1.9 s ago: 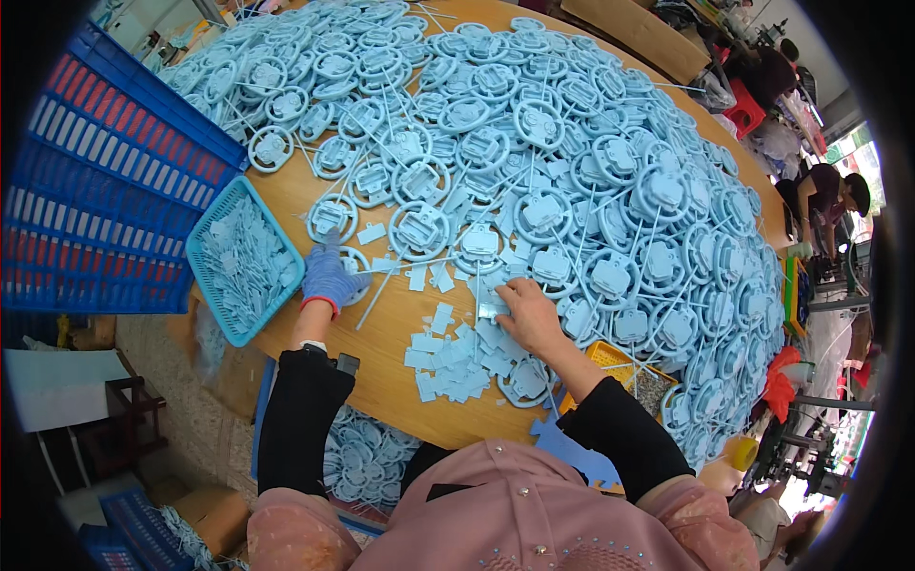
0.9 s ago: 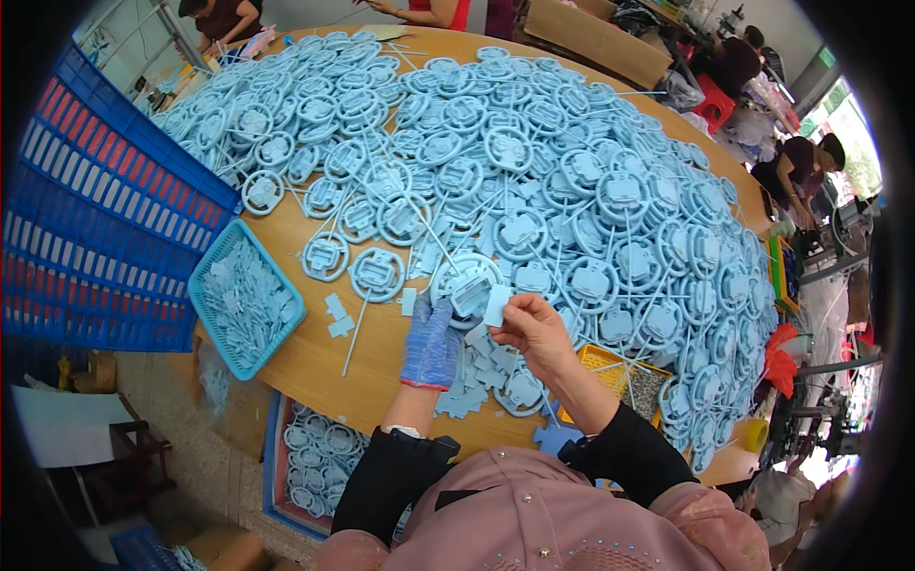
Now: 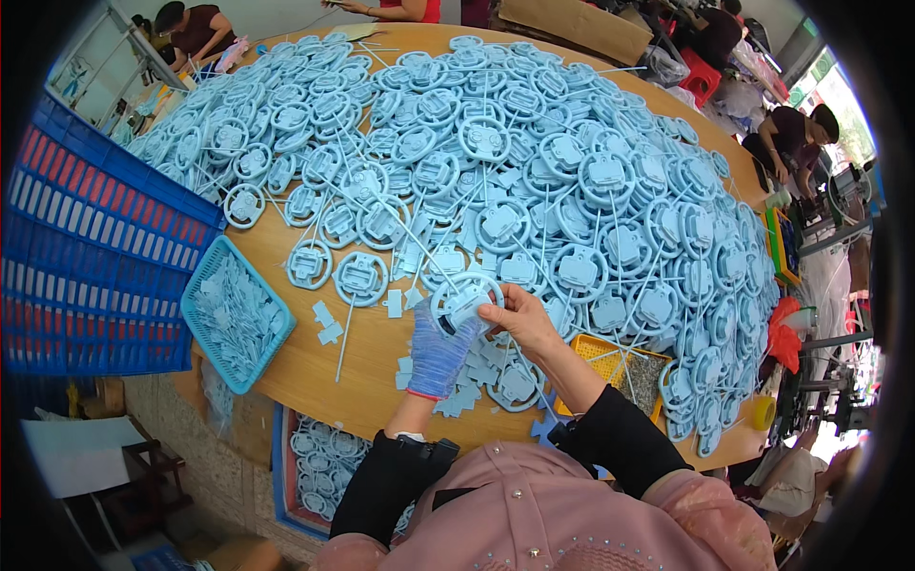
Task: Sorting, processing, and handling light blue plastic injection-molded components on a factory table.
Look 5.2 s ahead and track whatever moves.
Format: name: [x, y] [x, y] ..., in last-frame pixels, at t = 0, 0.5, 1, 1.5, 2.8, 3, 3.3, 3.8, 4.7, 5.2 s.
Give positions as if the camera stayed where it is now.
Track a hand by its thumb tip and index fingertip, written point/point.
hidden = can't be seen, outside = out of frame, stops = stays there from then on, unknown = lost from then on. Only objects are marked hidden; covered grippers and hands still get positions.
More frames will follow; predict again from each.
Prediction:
light blue plastic ring with stem: [466, 304] [518, 274] [518, 270] hidden hidden hidden hidden hidden hidden hidden
small light blue plastic cover: [467, 301] [516, 271] hidden hidden hidden hidden hidden hidden hidden hidden
bunch of small light blue plastic tabs: [460, 383] [437, 360] [424, 284] [403, 296] stops
left hand: [479, 315]/[448, 290] [489, 407]/[486, 366] [444, 313]/[444, 285] [522, 398]/[517, 351] [540, 405]/[535, 376] [495, 407]/[475, 382] [421, 431]/[388, 418] [384, 401]/[344, 393] [399, 415]/[372, 377] [612, 501]/[593, 390]
right hand: [480, 308]/[484, 300] [529, 297]/[533, 268] [523, 319]/[514, 292] [536, 350]/[530, 339] [727, 414]/[723, 413] [758, 306]/[755, 309] [761, 291]/[763, 282] [703, 329]/[715, 308] [641, 329]/[640, 308] [617, 301]/[616, 276]

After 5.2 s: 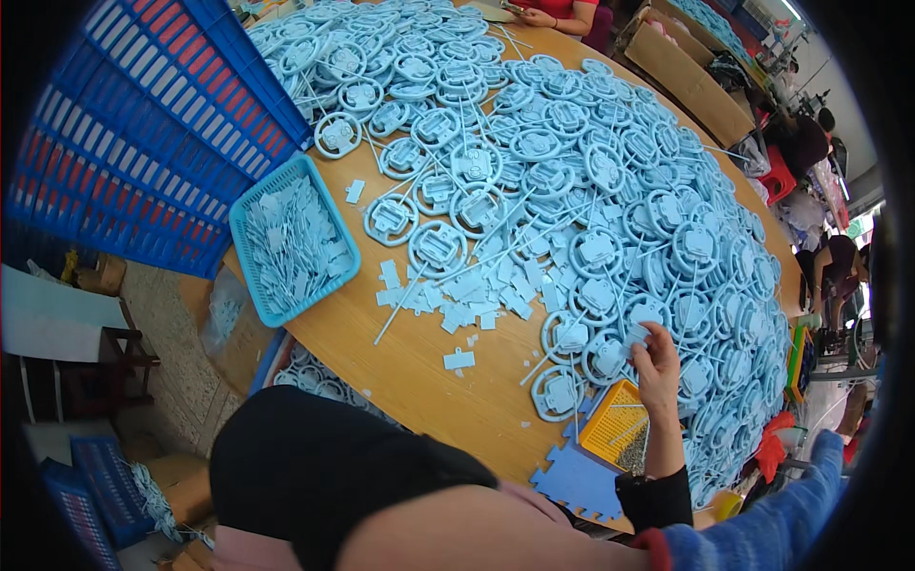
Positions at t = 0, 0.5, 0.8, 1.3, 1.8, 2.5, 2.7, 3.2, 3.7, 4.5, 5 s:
left hand: [731, 489]/[750, 405] [414, 204]/[409, 155] [335, 180]/[300, 164] [321, 187]/[299, 177] [312, 190]/[294, 180] [365, 195]/[337, 174] [434, 310]/[413, 254] [414, 333]/[380, 295] [407, 350]/[375, 321] [388, 259]/[391, 277] [455, 330]/[461, 298]
right hand: [635, 346]/[640, 324] [552, 127]/[555, 123] [575, 89]/[578, 86] [497, 111]/[500, 109] [589, 131]/[595, 128] [488, 128]/[493, 124] [556, 164]/[561, 165] [542, 199]/[545, 199] [477, 370]/[477, 365] [508, 336]/[504, 326] [532, 352]/[534, 323]

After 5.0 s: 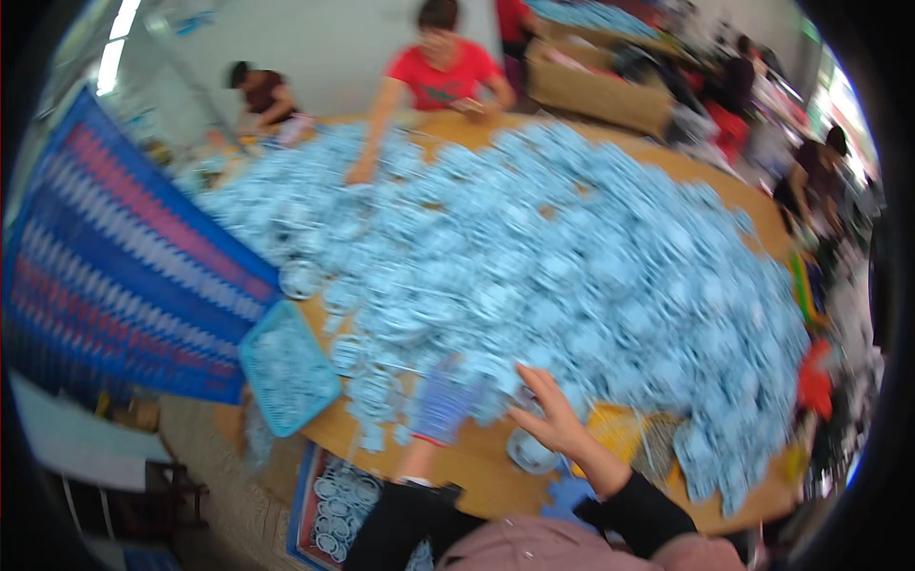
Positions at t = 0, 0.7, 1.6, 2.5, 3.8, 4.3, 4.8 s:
light blue plastic ring with stem: [489, 383] [520, 368] [726, 304] hidden hidden hidden hidden
light blue plastic ring with stem: hidden hidden [390, 383] [435, 369] [496, 392] [512, 403] [723, 295]
left hand: [481, 391]/[481, 364] [525, 383]/[495, 349] [414, 403]/[383, 377] [458, 380]/[426, 357] [505, 421]/[485, 374] [508, 397]/[496, 371] [399, 366]/[372, 367]
right hand: [533, 396]/[529, 372] [531, 378]/[541, 351] [676, 343]/[672, 334] [502, 418]/[505, 387] [497, 413]/[491, 373] [511, 414]/[515, 396] [643, 344]/[640, 331]

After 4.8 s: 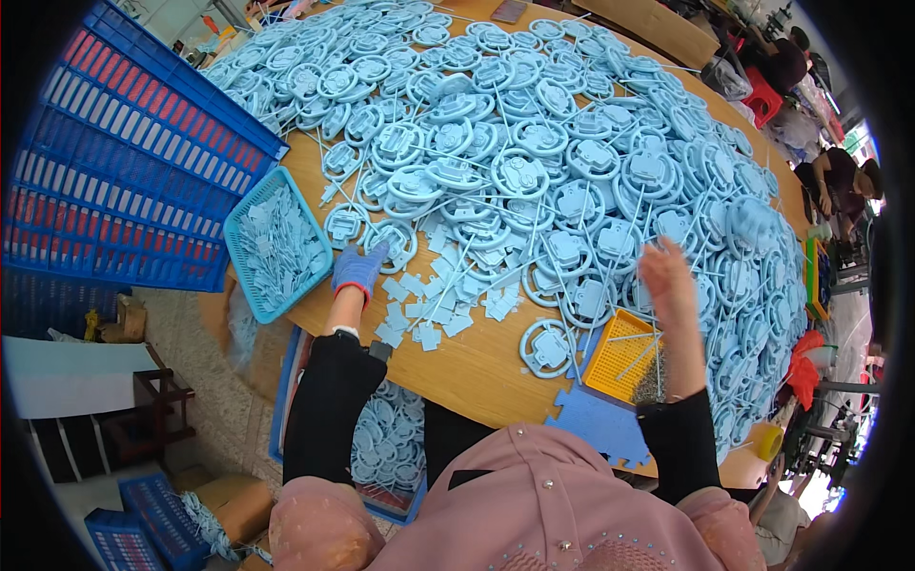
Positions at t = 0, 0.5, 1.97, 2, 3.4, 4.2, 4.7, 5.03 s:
light blue plastic ring with stem: [749, 224] [600, 284] hidden hidden hidden hidden hidden hidden
light blue plastic ring with stem: [389, 244] [396, 239] [473, 301] [480, 298] [535, 336] [546, 338] [752, 258] hidden
left hand: [385, 247]/[354, 249] [399, 239]/[371, 240] [493, 304]/[470, 267] [499, 306]/[476, 268] [542, 342]/[522, 306] [557, 356]/[532, 305] [430, 332]/[379, 307] [486, 301]/[449, 258]
right hand: [665, 250]/[659, 238] [504, 282]/[506, 260] [511, 290]/[509, 270] [514, 289]/[512, 275] [549, 347]/[546, 316] [553, 346]/[556, 321] [586, 258]/[587, 236] [459, 202]/[458, 167]

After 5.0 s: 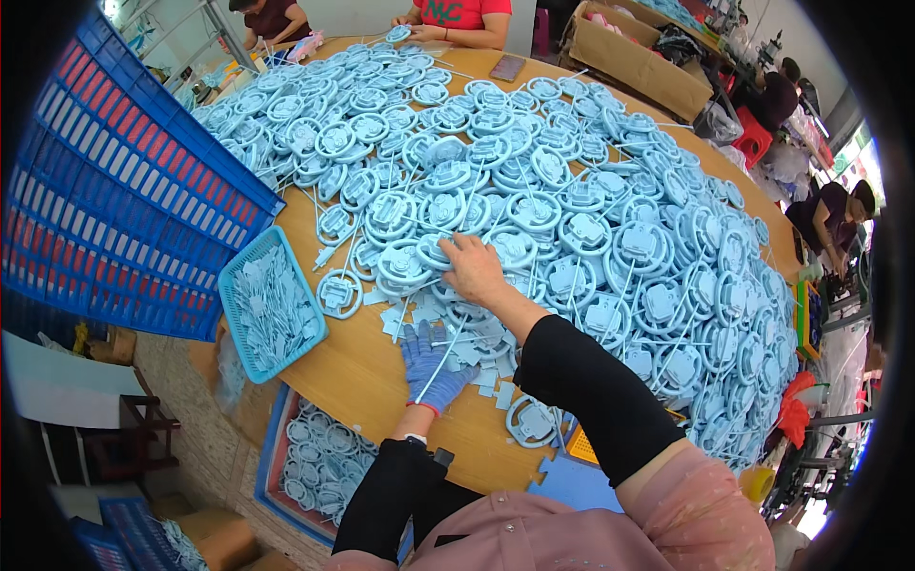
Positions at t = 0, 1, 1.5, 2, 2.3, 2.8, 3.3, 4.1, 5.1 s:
light blue plastic ring with stem: [440, 253] [410, 406] [452, 379] [488, 377] [695, 318] hidden hidden hidden hidden
light blue plastic ring with stem: [339, 293] [339, 293] [339, 293] [339, 293] [349, 327] [356, 348] [440, 366] [439, 349] [582, 317]
small light blue plastic cover: hidden hidden hidden hidden hidden hidden [489, 371] [450, 365] hidden
left hand: [472, 367]/[437, 324] [376, 390]/[390, 377] [450, 381]/[431, 341] [496, 402]/[460, 344] [393, 356]/[362, 311] [353, 355]/[353, 333] [431, 378]/[429, 350] [439, 371]/[430, 344] [446, 332]/[425, 293]
right hand: [447, 271]/[447, 236] [477, 355]/[474, 346] [480, 391]/[467, 371] [502, 378]/[502, 367] [688, 341]/[680, 327] [486, 379]/[489, 361] [494, 379]/[486, 360] [460, 368]/[459, 374] [603, 336]/[604, 334]

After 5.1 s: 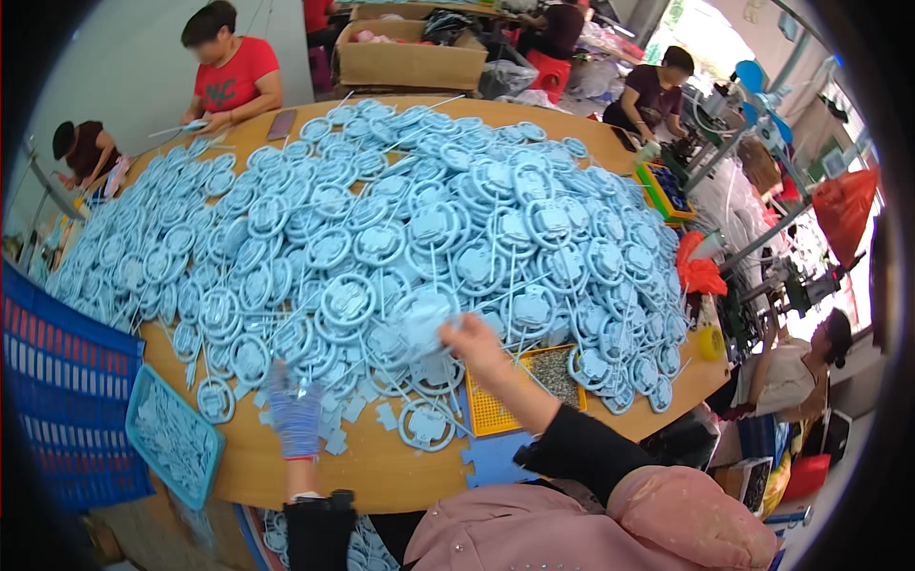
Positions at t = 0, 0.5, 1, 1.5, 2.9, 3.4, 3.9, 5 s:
light blue plastic ring with stem: [425, 317] [356, 294] stops
light blue plastic ring with stem: hidden [259, 343] [276, 459] [289, 451] [432, 305] hidden hidden hidden
light blue plastic ring with stem: hidden [297, 332] [297, 332] [297, 332] [297, 332] [310, 330] [299, 417] [400, 349]
left hand: [318, 386]/[285, 361] [264, 364]/[252, 338] [261, 475]/[263, 452] [275, 469]/[276, 446] [346, 354]/[317, 339] [298, 327]/[267, 329] [301, 415]/[291, 399] [399, 363]/[374, 342]
right hand: [449, 324]/[453, 322] [413, 352]/[410, 339] [341, 368]/[346, 360] [345, 411]/[336, 403] [455, 308]/[454, 298] [366, 372]/[362, 360] [369, 348]/[371, 346] [432, 346]/[432, 341]

